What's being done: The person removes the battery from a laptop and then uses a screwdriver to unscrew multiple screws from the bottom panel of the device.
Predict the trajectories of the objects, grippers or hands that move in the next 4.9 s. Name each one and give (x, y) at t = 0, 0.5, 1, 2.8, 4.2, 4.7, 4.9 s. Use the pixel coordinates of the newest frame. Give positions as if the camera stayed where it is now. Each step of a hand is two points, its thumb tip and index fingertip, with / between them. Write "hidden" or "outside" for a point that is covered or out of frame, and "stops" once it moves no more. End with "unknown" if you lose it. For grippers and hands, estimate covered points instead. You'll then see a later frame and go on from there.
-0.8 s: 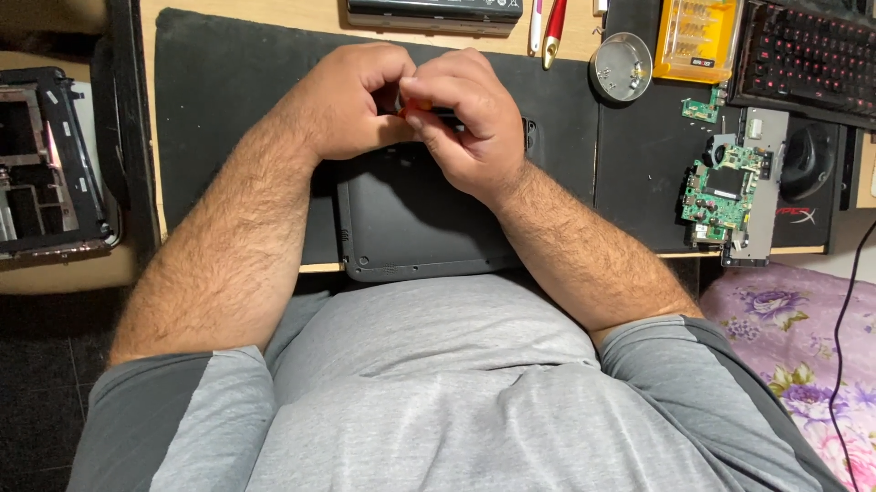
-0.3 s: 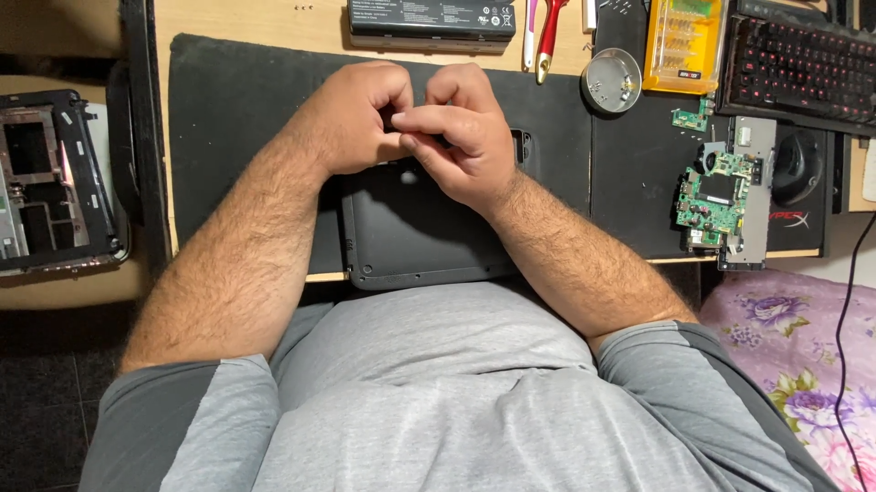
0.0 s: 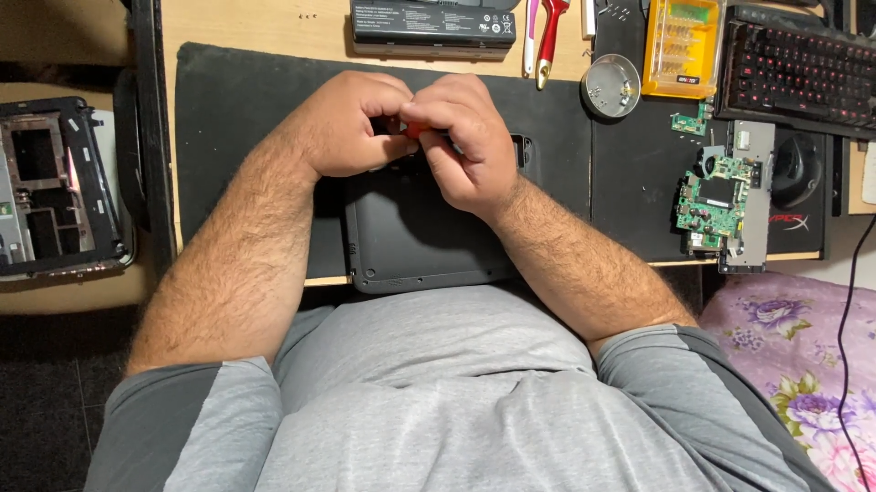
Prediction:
orange-handled screwdriver: (413, 128) (412, 121) (413, 128) (435, 125) stops
left hand: (412, 142)/(407, 142) (409, 142)/(408, 134) (412, 143)/(404, 132) outside/(248, 8) (253, 17)/(256, 21) (251, 20)/(272, 20) (270, 22)/(287, 18)
right hand: (429, 128)/(404, 112) (422, 122)/(406, 104) (410, 131)/(401, 109) (441, 126)/(435, 103) (428, 133)/(425, 109) stops

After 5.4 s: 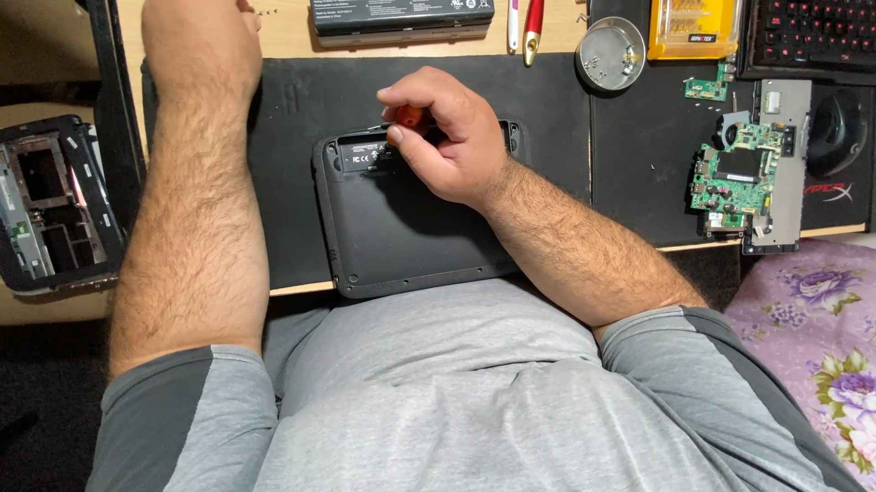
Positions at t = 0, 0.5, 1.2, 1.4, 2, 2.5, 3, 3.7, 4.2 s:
orange-handled screwdriver: (405, 119) (465, 84) (556, 113) (535, 125) (559, 120) (583, 124) (499, 114) (497, 114) (481, 114)
left hand: (232, 17)/(236, 16) (216, 20)/(219, 26) (343, 153)/(341, 122) (338, 154)/(316, 113) (331, 149)/(327, 135) (333, 132)/(332, 135) (341, 140)/(335, 129) (348, 156)/(337, 130) (348, 149)/(337, 132)
right hand: (395, 127)/(384, 102) (450, 91)/(440, 49) (544, 110)/(543, 94) (523, 126)/(519, 112) (544, 118)/(541, 100) (577, 121)/(587, 107) (497, 112)/(494, 103) (496, 111)/(496, 104) (482, 97)/(481, 68)

